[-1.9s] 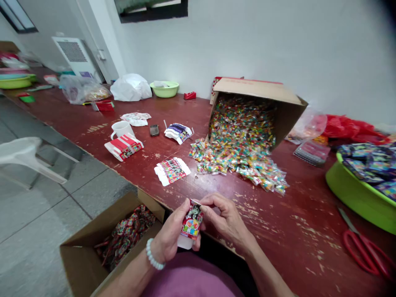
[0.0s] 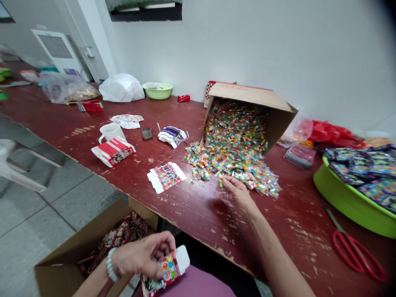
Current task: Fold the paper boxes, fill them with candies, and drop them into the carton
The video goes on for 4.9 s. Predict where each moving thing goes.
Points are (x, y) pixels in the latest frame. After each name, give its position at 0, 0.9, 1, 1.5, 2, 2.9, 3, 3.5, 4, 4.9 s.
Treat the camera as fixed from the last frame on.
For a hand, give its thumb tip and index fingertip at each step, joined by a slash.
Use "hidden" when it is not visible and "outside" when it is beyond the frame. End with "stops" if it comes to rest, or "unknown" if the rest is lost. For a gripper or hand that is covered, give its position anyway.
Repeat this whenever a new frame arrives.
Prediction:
colorful printed paper candy box: (166, 270) (188, 241) (189, 241) (188, 238) (188, 240) (188, 239) (188, 242) (181, 231) (128, 229) hidden
colorful printed paper candy box: (166, 176) (166, 176) (166, 176) (166, 176) (166, 176) (166, 176) (166, 176) (166, 176) (166, 176) (171, 188)
small clear candy packet: (222, 181) (199, 218) hidden hidden hidden hidden hidden hidden hidden hidden
left hand: (164, 283)/(175, 257) (195, 241)/(199, 226) (197, 241)/(200, 226) (188, 212)/(198, 217) (190, 214)/(197, 209) (190, 213)/(200, 209) (189, 212)/(201, 211) (181, 206)/(188, 202) (134, 226)/(133, 218) (167, 192)/(166, 182)
right hand: (222, 178)/(218, 179) (205, 215)/(203, 206) (200, 222)/(199, 213) (199, 226)/(200, 211) (198, 222)/(198, 216) (194, 222)/(195, 225) (195, 224)/(193, 229) (180, 249)/(181, 209) (167, 216)/(171, 190) (183, 182)/(185, 185)

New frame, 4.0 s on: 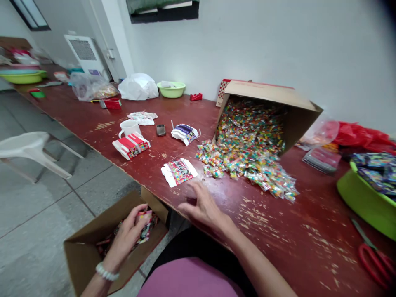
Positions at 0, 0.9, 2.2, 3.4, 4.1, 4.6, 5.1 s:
colorful printed paper candy box: (179, 172) (186, 182) (206, 214) (203, 230) (203, 230) (195, 213) (191, 207)
small clear candy packet: hidden hidden hidden hidden hidden (209, 176) (219, 185)
left hand: (151, 214)/(149, 207) (181, 185)/(180, 176) (208, 214)/(197, 192) (203, 201)/(216, 205) (203, 201)/(215, 207) (200, 203)/(198, 195) (192, 201)/(188, 196)
right hand: (181, 207)/(185, 184) (196, 177)/(198, 180) (212, 202)/(215, 188) (211, 213)/(209, 215) (211, 217)/(205, 218) (207, 181)/(205, 175) (221, 179)/(219, 180)

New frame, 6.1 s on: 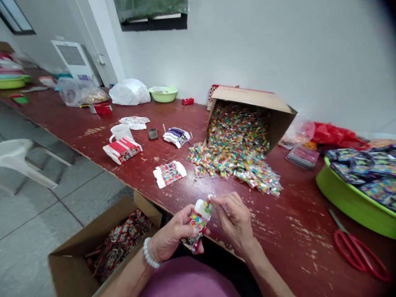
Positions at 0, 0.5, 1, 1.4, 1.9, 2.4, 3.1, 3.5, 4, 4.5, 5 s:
colorful printed paper candy box: (195, 226) (192, 225) (192, 226) (191, 226) (195, 227) (188, 220) hidden hidden hidden hidden hidden
colorful printed paper candy box: (170, 173) (170, 173) (170, 173) (170, 173) (170, 173) (170, 173) (170, 173) (170, 174) (168, 195) (174, 210) (183, 221)
left hand: (201, 232)/(206, 217) (193, 203)/(204, 207) (195, 203)/(200, 205) (194, 201)/(204, 199) (195, 201)/(208, 202) (191, 200)/(197, 197) (114, 224)/(115, 221) (127, 206)/(128, 200) (163, 194)/(169, 187) (180, 226)/(180, 229) (193, 235)/(192, 235)
right hand: (215, 204)/(210, 204) (205, 217)/(200, 212) (203, 214)/(199, 216) (202, 214)/(198, 215) (202, 211)/(200, 215) (188, 238)/(189, 203) (168, 188)/(172, 175) (171, 181)/(180, 176) (180, 190)/(180, 192) (187, 210)/(183, 205) (196, 223)/(194, 220)

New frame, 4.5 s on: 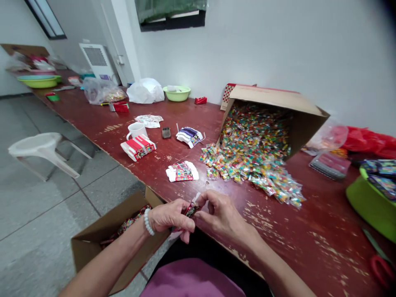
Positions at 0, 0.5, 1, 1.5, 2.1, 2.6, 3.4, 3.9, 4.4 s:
colorful printed paper candy box: (189, 212) (198, 225) (204, 222) (211, 216) (210, 226) (208, 233) (208, 232) (198, 210) (188, 202)
left hand: (195, 229)/(195, 233) (210, 242)/(208, 241) (222, 227)/(219, 225) (214, 216)/(204, 192) (215, 215)/(213, 209) (209, 206)/(216, 204) (209, 205)/(220, 210) (202, 195)/(203, 190) (194, 196)/(188, 184)
right hand: (201, 213)/(197, 207) (212, 228)/(210, 226) (214, 213)/(214, 200) (219, 207)/(221, 194) (218, 208)/(218, 202) (219, 214)/(215, 216) (218, 214)/(213, 218) (212, 186)/(207, 184) (226, 177)/(220, 172)

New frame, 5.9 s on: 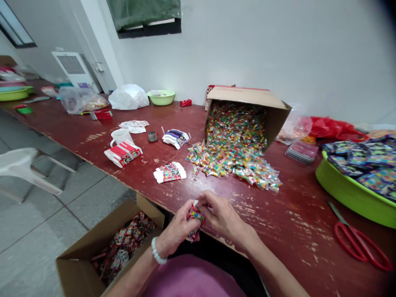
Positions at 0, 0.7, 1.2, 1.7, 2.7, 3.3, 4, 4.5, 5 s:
colorful printed paper candy box: (195, 221) (190, 220) (192, 220) (192, 221) (178, 223) hidden hidden hidden hidden
colorful printed paper candy box: (170, 172) (170, 172) (170, 172) (170, 172) (170, 172) (170, 173) (171, 172) (170, 203) (175, 210)
left hand: (205, 221)/(205, 210) (194, 199)/(196, 200) (191, 198)/(198, 195) (190, 196)/(204, 197) (179, 203)/(184, 202) (120, 223)/(114, 215) (168, 177)/(171, 170) (175, 211)/(184, 213) (187, 212)/(190, 214)
right hand: (205, 205)/(199, 203) (198, 208)/(200, 196) (199, 207)/(197, 208) (195, 207)/(198, 210) (178, 237)/(173, 206) (178, 179)/(183, 173) (178, 180)/(181, 174) (178, 184)/(175, 184) (182, 203)/(177, 193)

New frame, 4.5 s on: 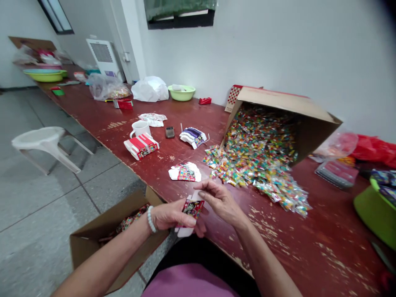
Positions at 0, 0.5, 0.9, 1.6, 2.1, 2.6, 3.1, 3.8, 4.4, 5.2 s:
colorful printed paper candy box: (191, 211) (198, 221) (208, 215) (207, 231) (209, 238) (207, 241) (209, 238) (206, 239) (194, 212) (195, 208)
small clear candy packet: (213, 174) (213, 174) (213, 174) (213, 174) (213, 174) (213, 174) (213, 174) (213, 174) (213, 183) (213, 204)
left hand: (198, 223)/(205, 225) (211, 227)/(212, 228) (212, 217)/(205, 199) (210, 217)/(205, 209) (212, 225)/(205, 221) (207, 212)/(216, 215) (210, 210)/(222, 212) (212, 213)/(222, 222) (199, 201)/(198, 197) (192, 206)/(183, 202)
right hand: (200, 191)/(197, 190) (206, 215)/(199, 201) (214, 206)/(211, 202) (218, 211)/(216, 203) (215, 217)/(217, 213) (217, 220)/(215, 221) (215, 219)/(214, 219) (216, 217)/(211, 219) (213, 187)/(209, 177) (215, 202)/(215, 196)

